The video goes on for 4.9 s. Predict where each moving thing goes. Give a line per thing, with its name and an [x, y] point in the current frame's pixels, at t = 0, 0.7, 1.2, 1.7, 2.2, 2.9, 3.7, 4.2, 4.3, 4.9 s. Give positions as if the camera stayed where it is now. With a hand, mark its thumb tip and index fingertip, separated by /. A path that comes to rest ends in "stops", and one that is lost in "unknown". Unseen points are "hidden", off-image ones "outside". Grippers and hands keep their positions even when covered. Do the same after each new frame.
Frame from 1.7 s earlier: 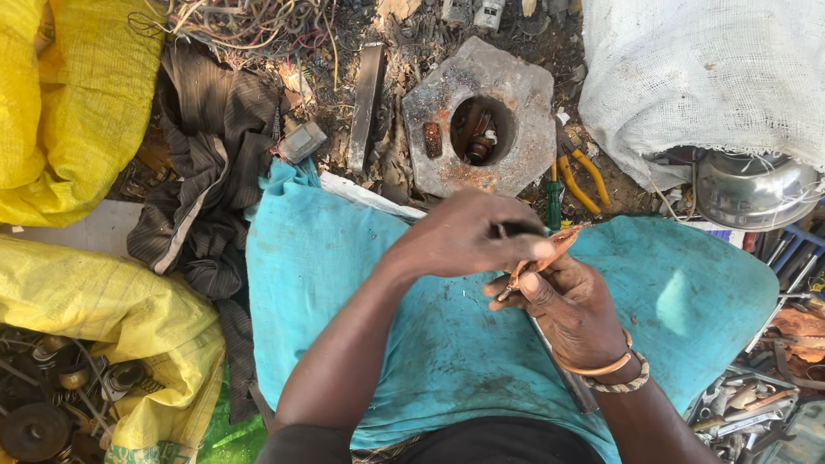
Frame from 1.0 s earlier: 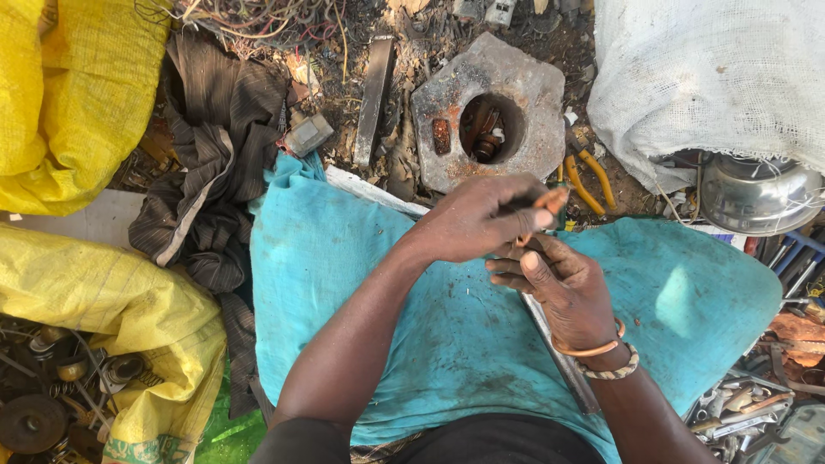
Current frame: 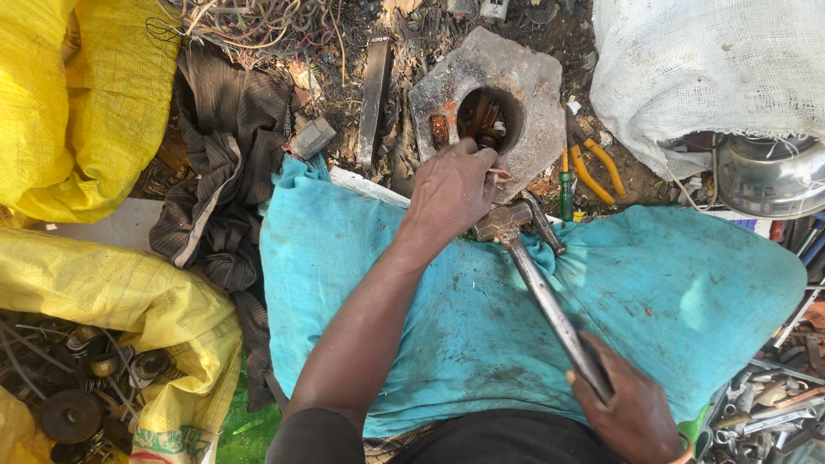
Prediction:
copper wire bundle: [496, 174] [500, 169] [497, 178] [497, 178] [497, 178] [497, 178] [497, 178] [497, 178] [497, 178] [487, 134]
flat steel chisel: [371, 101] [371, 101] [373, 74] [364, 81] [503, 107] [540, 134] [538, 125] [546, 137] [547, 142] [540, 170]
left hand: [491, 175]/[489, 162] [490, 174]/[481, 153] [387, 110]/[359, 93] [369, 105]/[342, 82] [525, 147]/[522, 104] [550, 172]/[538, 106] [549, 165]/[538, 93] [547, 171]/[551, 103] [536, 176]/[550, 110] [481, 110]/[491, 93]
right hand: [570, 375]/[588, 329] [566, 356]/[581, 321] [565, 352]/[580, 318] [563, 345]/[577, 312] [568, 346]/[582, 313] [569, 348]/[583, 314] [558, 313]/[532, 293] [537, 318]/[543, 295] [554, 281]/[580, 234] [538, 167]/[564, 139]

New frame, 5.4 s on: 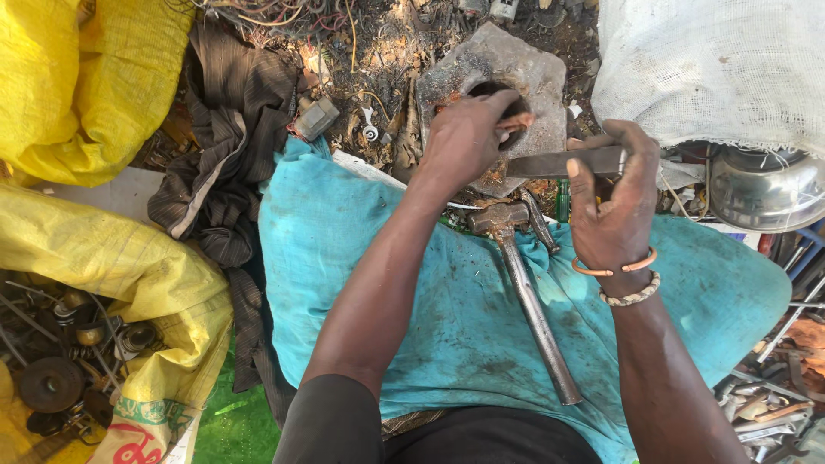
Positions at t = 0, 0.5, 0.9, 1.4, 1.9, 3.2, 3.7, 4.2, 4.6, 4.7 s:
copper wire bundle: [512, 124] [465, 150] [456, 148] [462, 151] [469, 154] [477, 150] [477, 148] [474, 153] stops
metal-handled hammer: [526, 295] [526, 295] [526, 295] [526, 295] [526, 295] [526, 295] [526, 295] [526, 295] [524, 292] [529, 313]
flat steel chisel: [565, 164] [567, 157] [528, 150] [524, 145] [558, 151] [562, 151] [603, 161] [561, 194] stops
left hand: [500, 128]/[512, 97] [461, 141]/[444, 125] [468, 155]/[445, 134] [489, 174]/[497, 123] [473, 158]/[466, 147] [483, 155]/[486, 138] [482, 151]/[476, 140] [463, 154]/[472, 140] [461, 162]/[471, 144] [463, 166]/[471, 144]
right hand: [574, 162]/[611, 130] [558, 152]/[628, 109] [510, 150]/[581, 105] [502, 151]/[569, 100] [547, 148]/[633, 106] [558, 163]/[630, 116] [611, 176]/[605, 135] [523, 287]/[549, 260] [520, 294]/[517, 287] [520, 314]/[516, 302]

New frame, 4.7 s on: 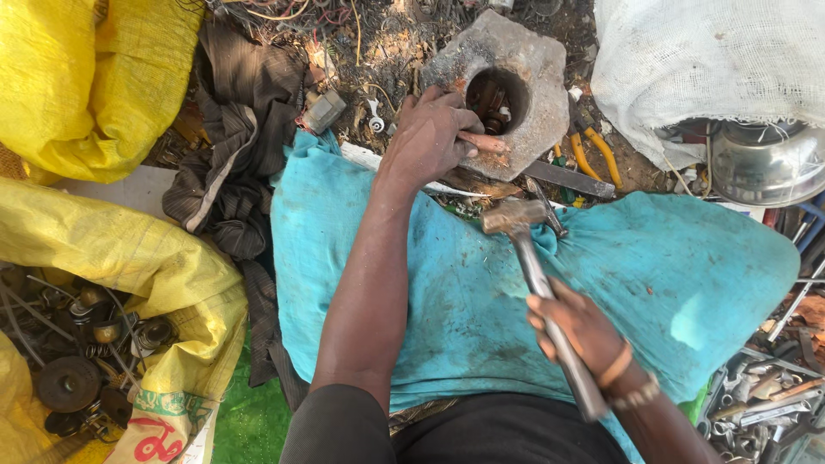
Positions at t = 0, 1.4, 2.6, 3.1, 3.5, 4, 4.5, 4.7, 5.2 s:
metal-handled hammer: [543, 294] [553, 293] [537, 281] [531, 275] [531, 277] [535, 299] [530, 279] stops
flat steel chisel: [567, 179] [567, 179] [614, 184] [641, 158] [583, 135] [647, 183] [589, 167] [548, 156] [553, 143]
left hand: [470, 155]/[477, 133] [477, 139]/[476, 113] [631, 205]/[681, 175] [633, 179]/[642, 130] [622, 154]/[611, 118] [588, 149]/[622, 165] [556, 195]/[576, 156] [527, 175]/[538, 154] [561, 153]/[565, 124]
right hand: [532, 298]/[527, 289] [538, 312]/[535, 290] [522, 280]/[516, 281] [530, 280]/[509, 267] [527, 278]/[510, 266] [536, 283]/[522, 289] [527, 280]/[518, 278] [525, 281]/[507, 266] [523, 283]/[505, 265]

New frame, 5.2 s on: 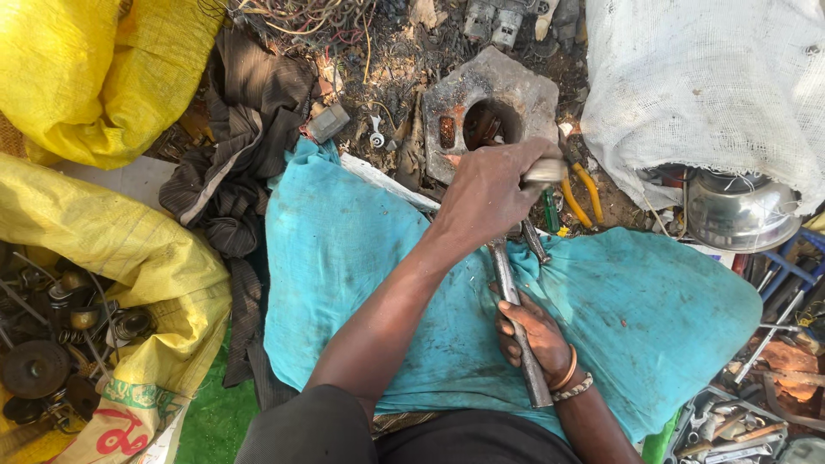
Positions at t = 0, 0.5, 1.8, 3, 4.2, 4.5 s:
metal-handled hammer: [511, 295] [516, 304] [753, 351] hidden [623, 294] [529, 288]
flat steel chisel: [541, 174] [604, 224] [576, 164] [575, 164] [591, 205] [531, 141]
left hand: [548, 184]/[554, 158] [620, 233]/[638, 196] [590, 155]/[575, 152] [595, 147]/[574, 150] [615, 199]/[603, 178] [560, 139]/[556, 136]
right hand: [506, 306]/[489, 287] [510, 304]/[505, 306] [741, 352]/[741, 331] [754, 306]/[742, 298] [585, 304]/[599, 305] [515, 293]/[510, 291]

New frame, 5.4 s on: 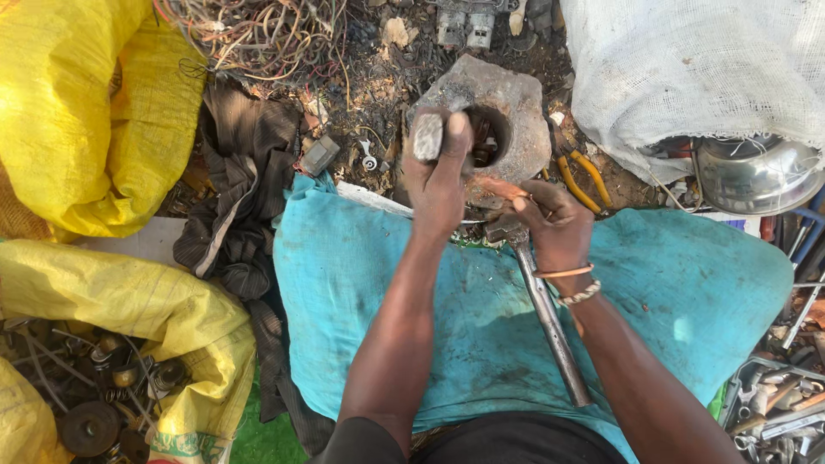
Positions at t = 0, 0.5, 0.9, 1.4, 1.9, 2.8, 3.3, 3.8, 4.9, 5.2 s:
copper wire bundle: [500, 188] [530, 198] [516, 140] [543, 137] [590, 158] [620, 178] [582, 186] [594, 182] [556, 189] [545, 192]
flat steel chisel: [427, 142] [378, 151] [351, 140] stops
yellow-handled pliers: [576, 166] [576, 166] [575, 166] [600, 156] [575, 183] [593, 185] [564, 228] [556, 223] [554, 230] [548, 230]
left hand: [464, 122]/[466, 126] [482, 144]/[454, 115] [514, 163]/[488, 164] [521, 154]/[509, 146] [562, 151]/[537, 141] [600, 165]/[549, 165] [559, 182]/[533, 162] [561, 182]/[538, 169] [509, 183]/[517, 193] [506, 191]/[507, 194]
right hand: [518, 203]/[523, 187] [546, 213]/[554, 189] [569, 169]/[590, 144] [594, 161]/[608, 147] [555, 190]/[554, 161] [568, 189]/[574, 174] [542, 229]/[520, 236] [539, 229]/[517, 232] [546, 247]/[512, 251] [542, 245]/[507, 248]

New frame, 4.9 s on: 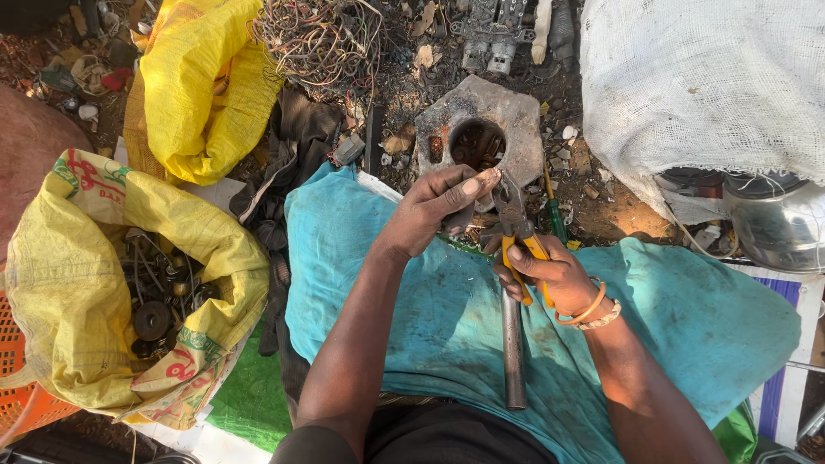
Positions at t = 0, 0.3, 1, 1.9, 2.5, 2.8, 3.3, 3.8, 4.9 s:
copper wire bundle: [485, 180] [478, 182] [525, 230] [530, 222] [517, 211] [500, 211] [434, 181] [529, 208] [553, 206]
yellow-handled pliers: [518, 235] [516, 236] [557, 185] stops
left hand: [474, 182]/[490, 196] [472, 189]/[483, 196] [520, 234]/[524, 241] [529, 234]/[537, 217] [527, 225]/[529, 201] [530, 220]/[516, 214] [461, 194]/[453, 196] [485, 239]/[479, 228] [450, 218]/[446, 213]
right hand: [511, 250]/[489, 254] [511, 250]/[488, 251] [558, 220]/[541, 218] [564, 213]/[550, 214] [568, 217]/[555, 211] [559, 220]/[553, 210] [528, 220]/[524, 208] [536, 209]/[527, 213] [566, 202]/[555, 212]

